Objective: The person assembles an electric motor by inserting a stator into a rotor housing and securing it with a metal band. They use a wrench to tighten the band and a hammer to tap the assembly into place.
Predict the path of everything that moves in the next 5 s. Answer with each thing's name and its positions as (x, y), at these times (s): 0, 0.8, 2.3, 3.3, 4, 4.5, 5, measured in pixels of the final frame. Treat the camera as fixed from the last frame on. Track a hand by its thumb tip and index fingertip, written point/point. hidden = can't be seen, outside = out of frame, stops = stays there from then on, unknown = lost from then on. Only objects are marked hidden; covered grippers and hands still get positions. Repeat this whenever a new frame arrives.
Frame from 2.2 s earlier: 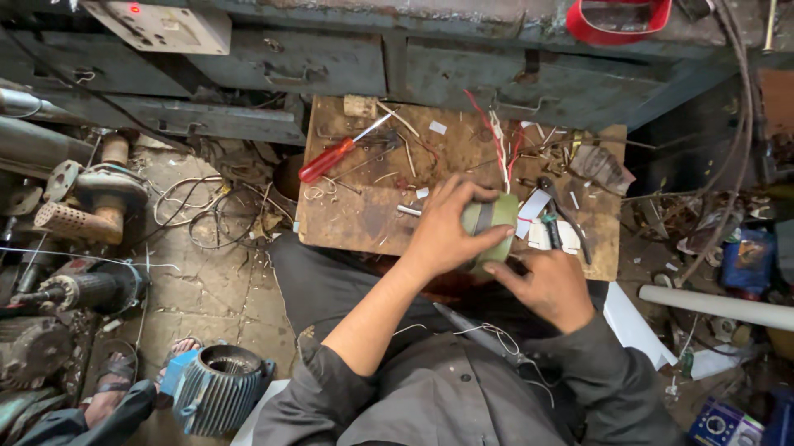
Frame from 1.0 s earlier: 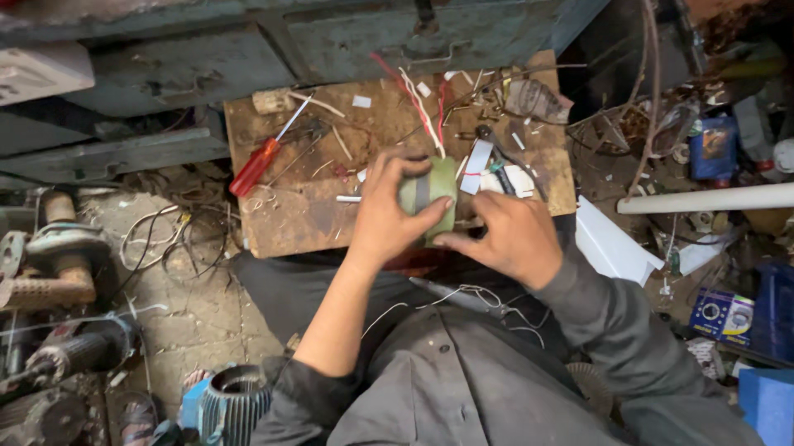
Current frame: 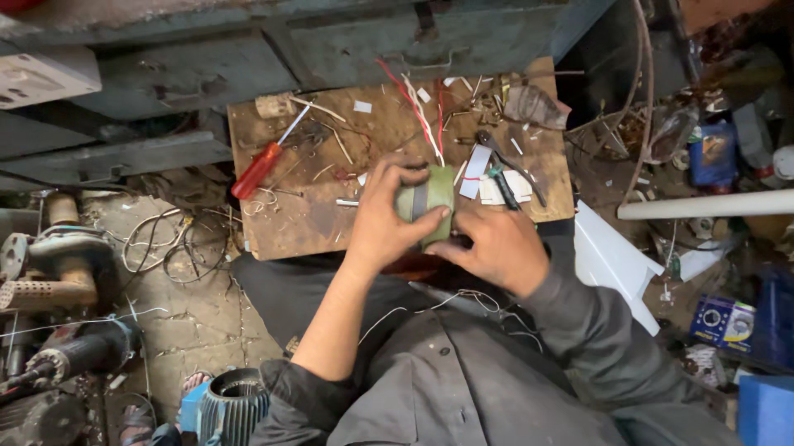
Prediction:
green electric motor with red and white wires: (424, 204) (424, 199) (432, 204) (407, 206) (413, 209) (416, 204) (405, 208)
left hand: (442, 210)/(419, 177) (441, 209)/(419, 172) (457, 250)/(386, 209) (443, 219)/(373, 193) (164, 180)/(131, 164) outside unknown
right hand: (432, 249)/(453, 214) (434, 243)/(458, 213) (462, 224)/(475, 218) (445, 214)/(449, 210) (460, 214)/(465, 210) (463, 216)/(469, 217) (457, 230)/(474, 221)

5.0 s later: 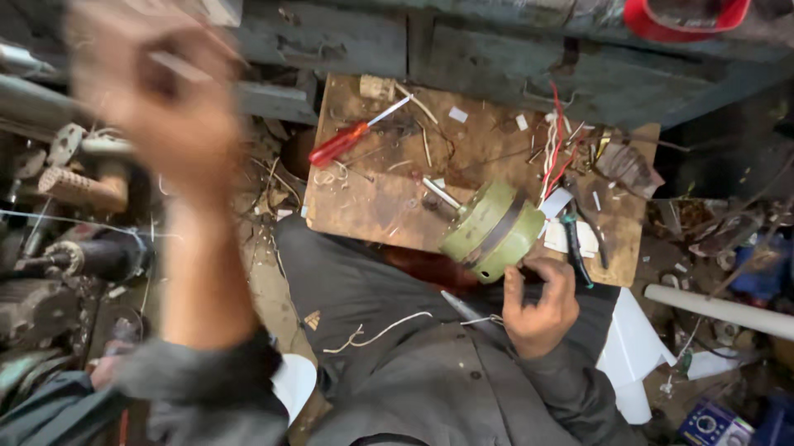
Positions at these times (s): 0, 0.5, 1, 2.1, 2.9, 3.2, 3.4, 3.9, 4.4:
green electric motor with red and white wires: (494, 232) (494, 232) (499, 218) (501, 214) (503, 212) (504, 211) (503, 206) (502, 209) (497, 208)
small silver wrench: hidden (515, 290) (521, 257) (540, 259) (525, 252) (525, 254) (520, 282) (533, 269) (518, 257)
right hand: (511, 266)/(532, 263) (518, 286)/(521, 280) (543, 258)/(535, 244) (544, 260)/(557, 250) (531, 255)/(520, 248) (517, 269)/(522, 256) (510, 291)/(516, 280) (519, 289)/(533, 266) (504, 277)/(528, 248)

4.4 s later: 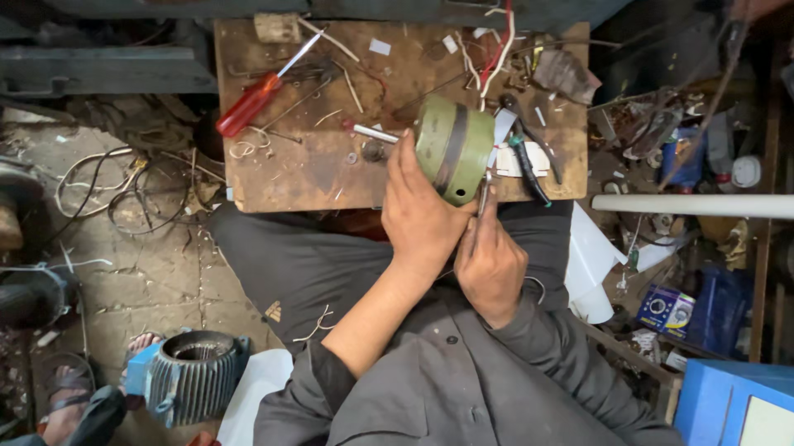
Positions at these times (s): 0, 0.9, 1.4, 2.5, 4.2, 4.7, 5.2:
green electric motor with red and white wires: (453, 149) (454, 147) (464, 147) (450, 152) (424, 161) (433, 143) (435, 134)
small silver wrench: (484, 198) (495, 199) (520, 179) (515, 148) (483, 105) stops
left hand: (485, 186)/(407, 132) (478, 194)/(410, 145) (486, 195)/(417, 138) (471, 194)/(403, 149) (434, 228)/(375, 179) (433, 185)/(359, 122) (438, 174)/(378, 122)
right hand: (471, 222)/(494, 186) (500, 226)/(493, 205) (536, 166)/(543, 190) (519, 129)/(509, 145) (489, 170)/(480, 148) (470, 181)/(468, 180) (468, 168)/(469, 174)

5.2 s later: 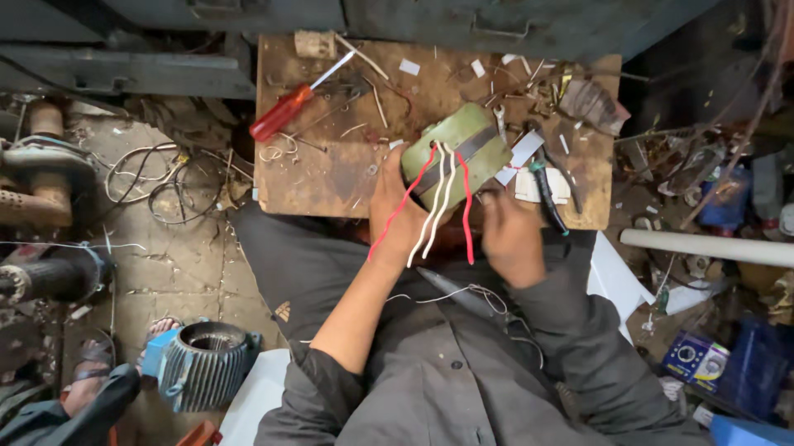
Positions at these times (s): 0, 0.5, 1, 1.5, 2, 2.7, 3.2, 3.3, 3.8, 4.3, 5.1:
long thin metal bolt: (306, 142) (306, 142) (306, 142) (377, 210) (461, 290) (532, 246) (530, 207) (533, 196) (506, 192) (501, 185) (512, 189)
left hand: (456, 197)/(401, 145) (457, 196)/(403, 147) (457, 207)/(401, 144) (318, 163)/(317, 144) (457, 288)/(458, 282) (449, 214)/(396, 152) (473, 204)/(418, 140) stops
right hand: (487, 193)/(488, 198) (503, 199)/(495, 213) (482, 207)/(494, 190) (485, 205)/(493, 191) (462, 276)/(473, 256) (539, 242)/(550, 232) (564, 199)/(562, 194) (562, 202)/(559, 195) (517, 206)/(507, 190) (503, 195)/(491, 191) (520, 199)/(523, 199)

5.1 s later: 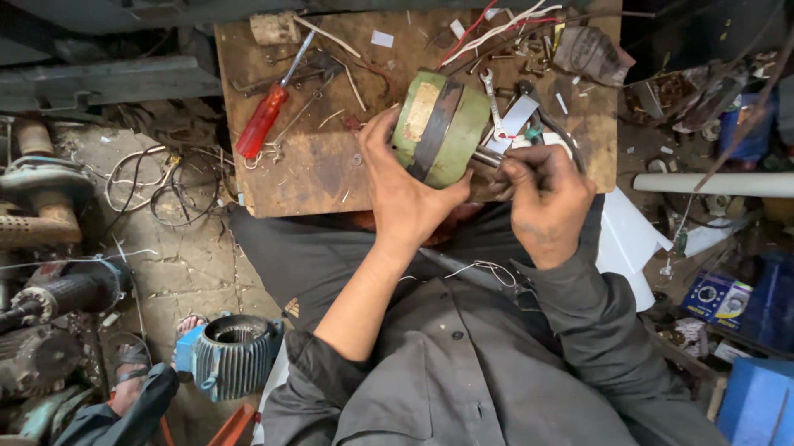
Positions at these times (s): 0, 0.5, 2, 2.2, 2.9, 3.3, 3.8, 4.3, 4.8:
green electric motor with red and white wires: (440, 129) (447, 128) (497, 150) (498, 150) (500, 154) (502, 147) (505, 150) (482, 160) (467, 189)
left hand: (461, 172)/(392, 111) (463, 174)/(399, 97) (518, 207)/(484, 104) (519, 205)/(478, 108) (512, 212)/(490, 117) (508, 212)/(489, 114) (507, 216)/(493, 117) (468, 233)/(467, 128) (433, 220)/(501, 134)
right hand: (508, 161)/(511, 160) (485, 157)/(496, 151) (537, 135)/(539, 115) (528, 138)/(542, 115) (565, 120)/(529, 120) (564, 107)/(546, 117) (557, 109)/(549, 137) (547, 129)/(518, 135) (519, 133)/(512, 146)

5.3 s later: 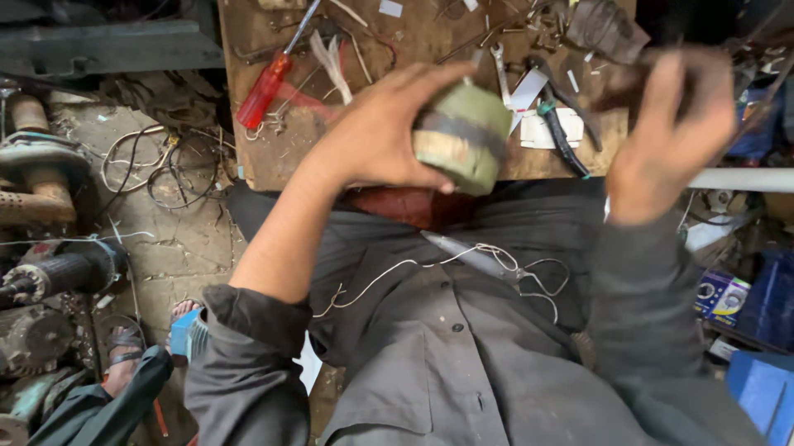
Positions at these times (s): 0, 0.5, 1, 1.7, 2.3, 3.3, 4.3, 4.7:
green electric motor with red and white wires: (459, 136) (463, 102) (468, 101) (488, 105) (497, 139) (505, 148) (492, 143) (504, 137)
long thin metal bolt: (502, 125) (488, 122) (501, 110) (510, 135) (513, 186) hidden (530, 131) (538, 125)
left hand: (447, 181)/(464, 64) (470, 120)/(421, 29) (482, 121)/(426, 26) (496, 138)/(444, 40) (508, 195)/(466, 87) (484, 206)/(514, 91) (472, 205)/(499, 81) (481, 202)/(510, 73)
right hand: (662, 62)/(649, 69) (519, 155)/(537, 152) (536, 131)/(549, 132) (519, 148)/(532, 141) (520, 194)/(525, 194) (489, 212)/(543, 140) (540, 135)/(538, 120) (546, 125)/(554, 118)

